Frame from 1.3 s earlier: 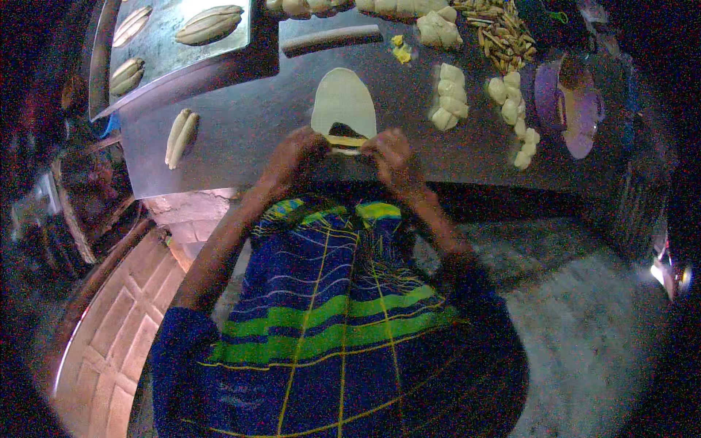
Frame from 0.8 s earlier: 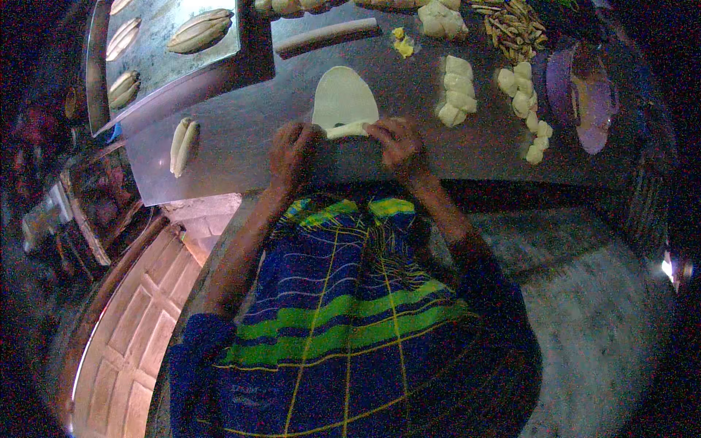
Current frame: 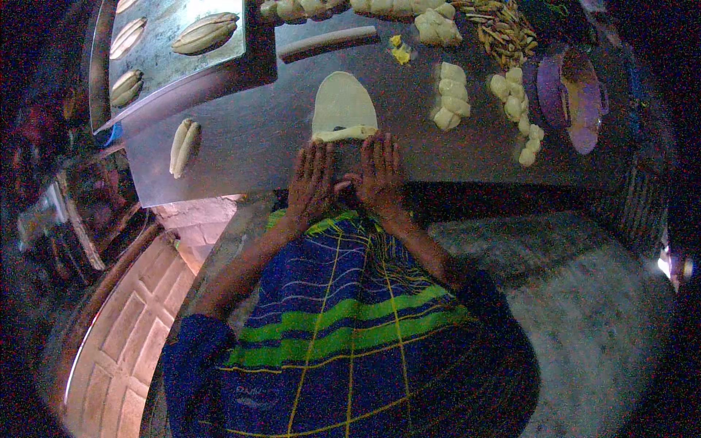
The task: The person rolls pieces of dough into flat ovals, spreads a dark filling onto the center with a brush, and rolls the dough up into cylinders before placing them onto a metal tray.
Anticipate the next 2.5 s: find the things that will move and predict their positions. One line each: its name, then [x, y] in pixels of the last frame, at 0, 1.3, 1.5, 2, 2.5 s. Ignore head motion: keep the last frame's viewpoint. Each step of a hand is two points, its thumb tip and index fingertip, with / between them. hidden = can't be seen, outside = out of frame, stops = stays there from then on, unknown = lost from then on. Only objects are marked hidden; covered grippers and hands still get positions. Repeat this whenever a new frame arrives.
pale dough piece with filling: [344, 108] [338, 99] [338, 85] [345, 72] [362, 64]
left hand: [347, 182]/[327, 145] [356, 152]/[320, 114] [349, 107]/[311, 73] [347, 91]/[325, 58] [344, 74]/[343, 61]
right hand: [346, 173]/[367, 137] [347, 142]/[366, 104] [342, 102]/[360, 64] [345, 87]/[357, 49] [372, 74]/[374, 54]

